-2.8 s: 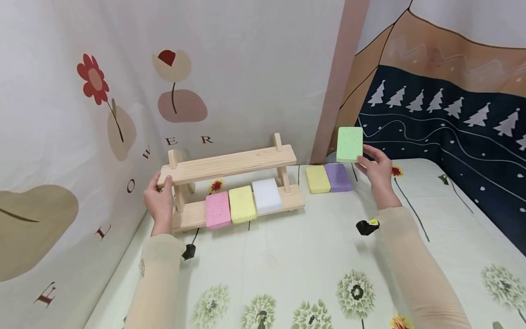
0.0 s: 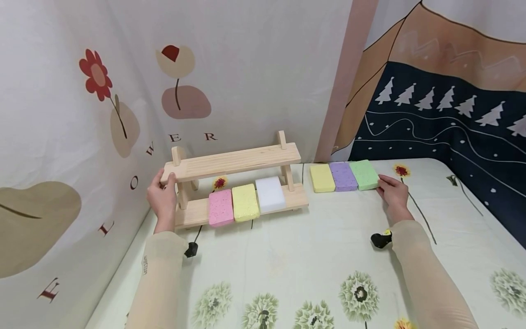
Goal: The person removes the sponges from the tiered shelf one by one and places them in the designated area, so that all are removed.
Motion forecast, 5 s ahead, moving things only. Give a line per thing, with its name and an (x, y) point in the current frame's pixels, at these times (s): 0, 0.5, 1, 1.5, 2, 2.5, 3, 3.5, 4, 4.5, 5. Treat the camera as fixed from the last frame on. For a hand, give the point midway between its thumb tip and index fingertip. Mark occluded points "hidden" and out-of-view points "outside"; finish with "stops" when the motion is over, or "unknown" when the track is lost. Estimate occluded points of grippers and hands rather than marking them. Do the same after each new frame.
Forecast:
right hand: (373, 179) (373, 180) (372, 180) (373, 180) (375, 179) (377, 181) (370, 184) (357, 182) (341, 181) (324, 181) (307, 182)

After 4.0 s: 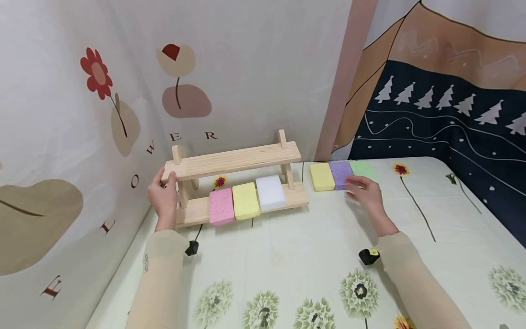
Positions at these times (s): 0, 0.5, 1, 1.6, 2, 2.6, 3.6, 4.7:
right hand: (341, 180) (324, 179) (307, 181) (292, 184) (285, 187) (276, 193) (273, 197) (287, 192)

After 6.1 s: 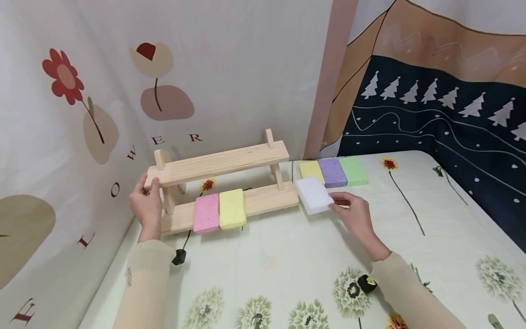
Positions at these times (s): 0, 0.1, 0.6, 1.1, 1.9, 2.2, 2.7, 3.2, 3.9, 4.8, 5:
right hand: (323, 200) (325, 200) (330, 203) (328, 207) (329, 197) (323, 195) (295, 199) (260, 207) (236, 210) (240, 210) (245, 208)

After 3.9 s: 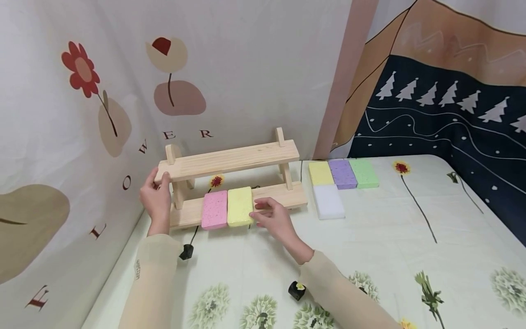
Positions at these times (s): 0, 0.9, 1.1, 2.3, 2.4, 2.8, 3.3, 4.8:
yellow sponge: (240, 207) (244, 203) (249, 201) (303, 196) (310, 195) (337, 187) (359, 187) (354, 204)
right hand: (244, 208) (248, 208) (253, 206) (312, 199) (319, 197) (346, 190) (367, 192) (362, 209)

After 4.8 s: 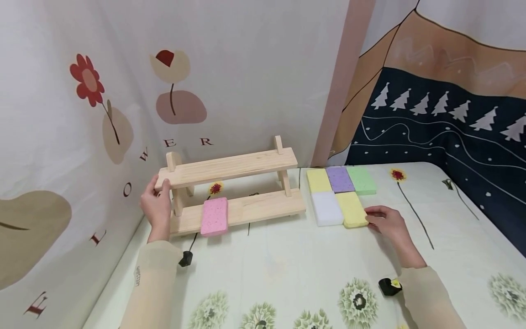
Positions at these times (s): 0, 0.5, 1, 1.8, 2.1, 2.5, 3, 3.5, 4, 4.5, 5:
pink sponge: (215, 217) (215, 217) (215, 217) (215, 217) (215, 217) (215, 217) (214, 216) (221, 215) (235, 208) (255, 204) (273, 200)
right hand: (360, 215) (363, 209) (352, 203) (273, 211) (242, 216) (225, 217) (218, 217) (224, 220) (240, 215) (261, 211) (281, 205)

